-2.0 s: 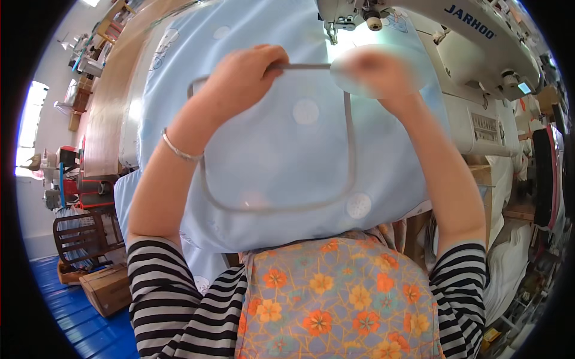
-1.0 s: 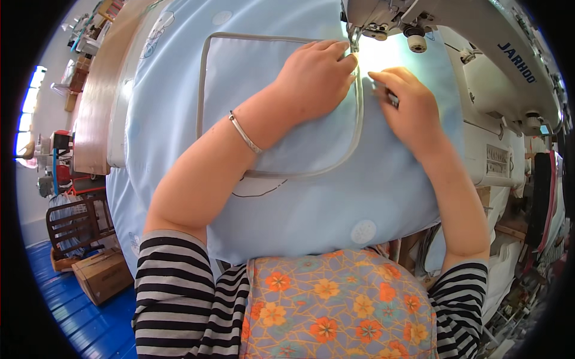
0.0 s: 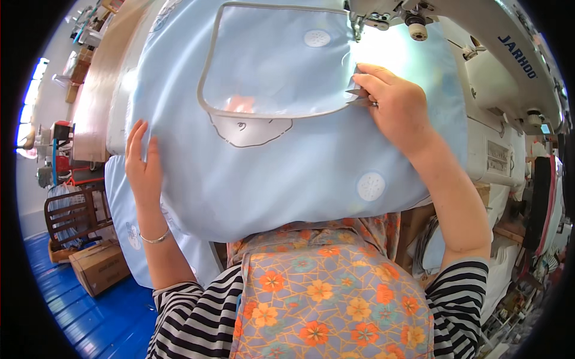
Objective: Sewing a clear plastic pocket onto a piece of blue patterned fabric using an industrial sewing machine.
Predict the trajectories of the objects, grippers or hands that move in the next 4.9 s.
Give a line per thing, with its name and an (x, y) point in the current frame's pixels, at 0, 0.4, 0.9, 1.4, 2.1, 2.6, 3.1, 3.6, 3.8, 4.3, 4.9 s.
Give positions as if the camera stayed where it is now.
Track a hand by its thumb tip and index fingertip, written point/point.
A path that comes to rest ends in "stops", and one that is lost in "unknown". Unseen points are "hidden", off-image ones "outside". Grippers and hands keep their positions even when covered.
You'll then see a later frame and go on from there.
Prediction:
blue patterned fabric panel: (292, 99) (294, 96) (284, 90) (283, 92) (303, 83) (302, 85) (302, 77) (310, 78) (315, 82) (314, 85) (304, 90)
clear plastic pocket with gray trim: (279, 59) (279, 59) (281, 50) (281, 52) (284, 58) (283, 54) (286, 41) (285, 29) (283, 32) (276, 40) (268, 50)
small metal thread snips: (361, 97) (358, 104) (355, 125) (362, 128) (457, 189) (439, 213) (415, 216) (437, 202) (446, 195) (469, 177) (432, 209)
left hand: (151, 139)/(144, 124) (128, 163)/(130, 160) (212, 98)/(225, 79) (222, 108)/(227, 97) (337, 109)/(357, 81) (329, 104)/(354, 81) (335, 84)/(354, 70) (336, 61)/(348, 50) (336, 62)/(350, 52) (333, 57)/(346, 50) (337, 58)/(346, 49)
right hand: (372, 96)/(359, 79) (367, 99)/(359, 92) (364, 117)/(353, 101) (365, 121)/(356, 104) (448, 169)/(456, 157) (423, 205)/(428, 199) (407, 208)/(409, 206) (418, 200)/(419, 201) (429, 205)/(435, 199) (462, 164)/(476, 155) (411, 197)/(421, 200)

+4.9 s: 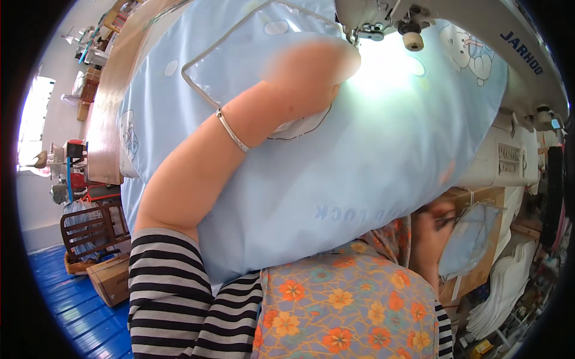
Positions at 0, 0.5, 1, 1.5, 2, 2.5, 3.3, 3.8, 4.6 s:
blue patterned fabric panel: (305, 108) (305, 108) (309, 107) (306, 115) (310, 112) (314, 101) (320, 94) (319, 87) (323, 94)
clear plastic pocket with gray trim: (265, 70) (268, 82) (274, 78) (281, 81) (280, 83) (280, 68) (284, 52) (283, 46) (278, 56)
small metal thread snips: (443, 218) (467, 222) (494, 182) (499, 176) (495, 196) (500, 197) (469, 232) (507, 173) (403, 226)
left hand: (335, 72)/(344, 60) (338, 75)/(344, 63) (344, 88)/(348, 67) (351, 90)/(353, 68) (355, 102)/(357, 75) (345, 90)/(351, 69) (329, 80)/(349, 68) (329, 71)/(346, 59) (326, 75)/(342, 63)
right hand: (422, 207)/(432, 210) (448, 216)/(450, 214) (477, 175)/(477, 168) (483, 172)/(486, 157) (477, 192)/(482, 175) (487, 184)/(494, 171) (458, 215)/(459, 219) (492, 158)/(504, 156) (387, 216)/(389, 199)

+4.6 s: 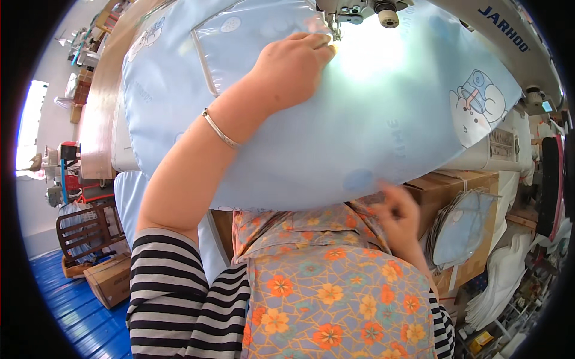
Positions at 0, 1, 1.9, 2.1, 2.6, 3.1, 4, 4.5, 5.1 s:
blue patterned fabric panel: (310, 81) (295, 101) (290, 107) (289, 111) (289, 89) (288, 77) (245, 80) (235, 78) (235, 78)
clear plastic pocket with gray trim: (265, 45) (258, 67) (269, 67) (270, 69) (270, 47) (270, 26) (256, 20) (262, 12) (262, 12)
small metal thread snips: (395, 212) (484, 106) (349, 135) (346, 136) (351, 110) (348, 82) (346, 81) (224, 51) (311, 63)
left hand: (312, 61)/(328, 50) (319, 61)/(327, 54) (202, 121)/(210, 104) (193, 129)/(205, 113) (195, 107)/(208, 92) (199, 72)/(212, 60) (193, 120)/(191, 96) (199, 58)/(203, 57) (202, 60)/(201, 58)
right hand: (379, 202)/(380, 184) (468, 104)/(461, 95) (359, 123)/(352, 119) (359, 126)/(351, 122) (360, 99)/(352, 94) (356, 74)/(350, 64) (350, 89)/(338, 65) (219, 56)/(231, 46) (301, 68)/(307, 63)

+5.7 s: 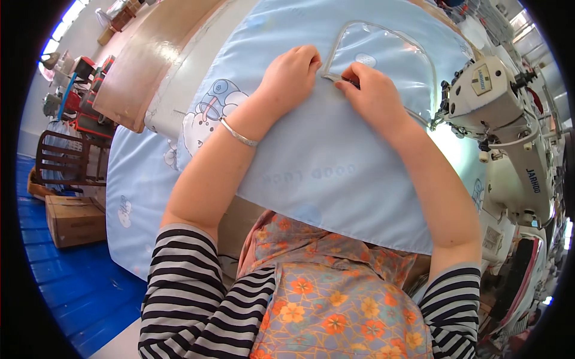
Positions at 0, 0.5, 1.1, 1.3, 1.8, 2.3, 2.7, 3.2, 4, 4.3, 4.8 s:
blue patterned fabric panel: (341, 117) (341, 117) (356, 87) (348, 40) outside hidden hidden hidden hidden hidden hidden
clear plastic pocket with gray trim: (385, 67) (385, 67) (382, 49) (371, 15) outside hidden hidden hidden hidden hidden hidden
blue patterned fabric panel: (151, 197) (151, 197) (151, 197) (151, 197) (151, 197) (151, 197) (159, 203) (195, 165) (316, 151) (329, 144) (348, 155)
small metal thread snips: (340, 80) (420, 134) (481, 193) (480, 146) (478, 163) (463, 215) (468, 213) (449, 208) (408, 197) (426, 182) (462, 261)
left hand: (313, 63)/(312, 63) (306, 56)/(310, 45) (366, 191)/(387, 170) (363, 140)/(371, 127) (353, 35)/(350, 24) (239, 186)/(228, 168) (205, 182)/(200, 179) (223, 21)/(231, 8) (400, 126)/(410, 117) (412, 115)/(419, 103) (217, 48)/(196, 41)
right hand: (339, 83)/(348, 81) (407, 141)/(412, 135) (471, 191)/(480, 180) (474, 143)/(475, 134) (477, 154)/(474, 148) (457, 206)/(458, 195) (464, 206)/(466, 195) (422, 193)/(425, 178) (408, 194)/(406, 180) (429, 189)/(426, 174) (455, 253)/(453, 247)

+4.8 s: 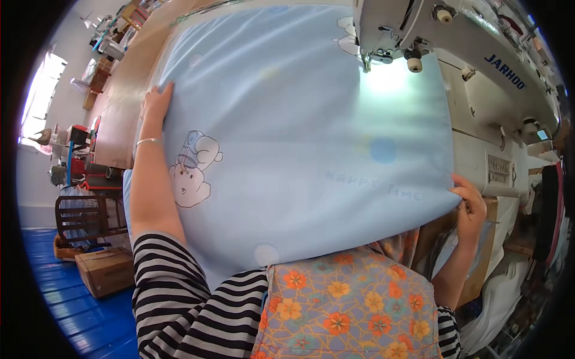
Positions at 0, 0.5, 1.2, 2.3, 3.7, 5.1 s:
clear plastic pocket with gray trim: (471, 245) (471, 245) (471, 245) (457, 252) (287, 171) (297, 120)
small metal thread snips: (468, 205) hidden hidden hidden (397, 139) (382, 77)
left hand: (174, 83)/(157, 83) (170, 97)/(160, 92) (165, 89)/(158, 86) (358, 179)/(379, 144) (356, 112)/(355, 107) (360, 102)/(364, 84)
right hand: (457, 197)/(452, 191) (469, 188)/(463, 178) (466, 180)/(463, 165) (431, 249)/(436, 249) (375, 135)/(375, 123) (375, 81)/(375, 77)

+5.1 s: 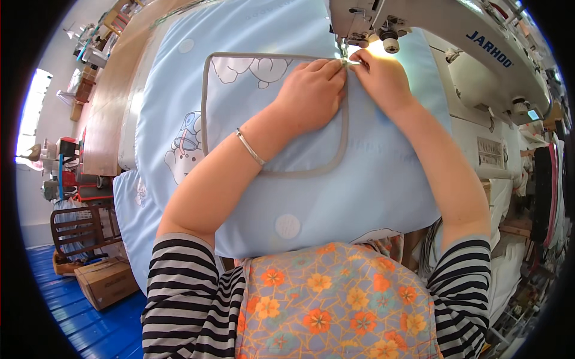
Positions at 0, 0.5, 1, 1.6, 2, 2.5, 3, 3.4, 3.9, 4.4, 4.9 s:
blue patterned fabric panel: (292, 121) (292, 121) (291, 124) (295, 117) (293, 108) (289, 102) (290, 105) (296, 109) (296, 113) (297, 100) (297, 100)
clear plastic pocket with gray trim: (275, 112) (278, 109) (277, 106) (280, 101) (276, 98) (264, 88) (269, 85) (284, 83) (284, 86) (283, 71) (276, 57)
small metal thread snips: (361, 63) (358, 78) (365, 108) (366, 138) (357, 133) (356, 132) (356, 133) (423, 156) (438, 208) (417, 214) hidden
left hand: (340, 90)/(343, 71) (341, 89)/(343, 72) (340, 91)/(345, 73) (153, 150)/(141, 142) (141, 170)/(134, 164) (223, 140)/(233, 122) (275, 105)/(274, 91) (332, 121)/(345, 96) (335, 121)/(346, 102) (331, 102)/(342, 87) (325, 82)/(336, 71)
right hand: (354, 68)/(354, 64) (361, 80)/(352, 69) (364, 107)/(355, 95) (366, 136)/(353, 117) (360, 122)/(350, 114) (357, 128)/(348, 113) (357, 132)/(348, 117) (415, 146)/(414, 136) (425, 202)/(427, 196) (408, 209)/(408, 206) (403, 216)/(408, 209)

